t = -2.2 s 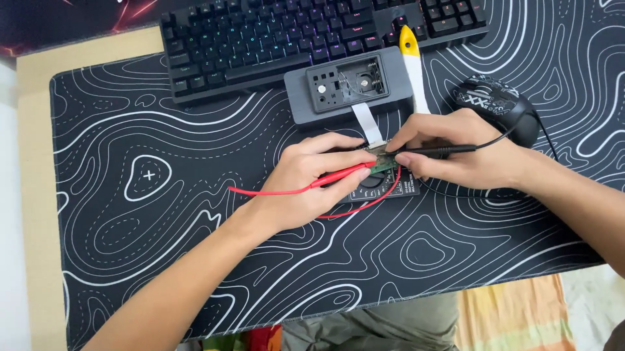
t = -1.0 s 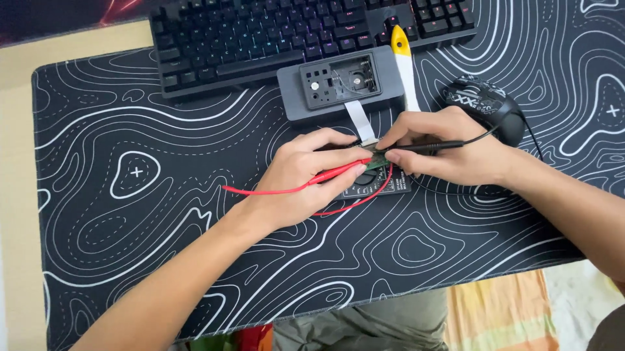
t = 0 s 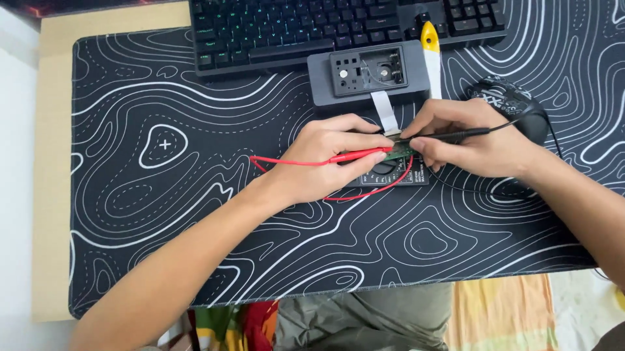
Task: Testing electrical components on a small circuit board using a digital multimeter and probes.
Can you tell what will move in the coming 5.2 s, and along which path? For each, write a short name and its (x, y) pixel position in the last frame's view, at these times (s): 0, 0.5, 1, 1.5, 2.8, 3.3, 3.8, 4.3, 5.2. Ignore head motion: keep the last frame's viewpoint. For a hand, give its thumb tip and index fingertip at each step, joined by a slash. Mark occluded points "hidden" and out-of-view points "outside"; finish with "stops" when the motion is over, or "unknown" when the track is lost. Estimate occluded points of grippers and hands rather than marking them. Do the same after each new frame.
red multimeter probe: (358, 154) (349, 155) (343, 157) (344, 156) (339, 146) (343, 146) stops
black multimeter probe: (449, 136) (442, 137) (443, 139) (440, 144) (438, 152) stops
small green circuit board: (399, 147) (391, 146) (387, 147) stops
left hand: (379, 156)/(391, 144) (372, 156)/(384, 145) (366, 158)/(379, 148) (367, 156)/(379, 146) (367, 144)/(373, 142) (370, 147)/(379, 141) stops
right hand: (414, 146)/(405, 140) (407, 145)/(402, 139) (406, 146)/(400, 140) (405, 152)/(397, 142) (404, 158)/(393, 143) stops

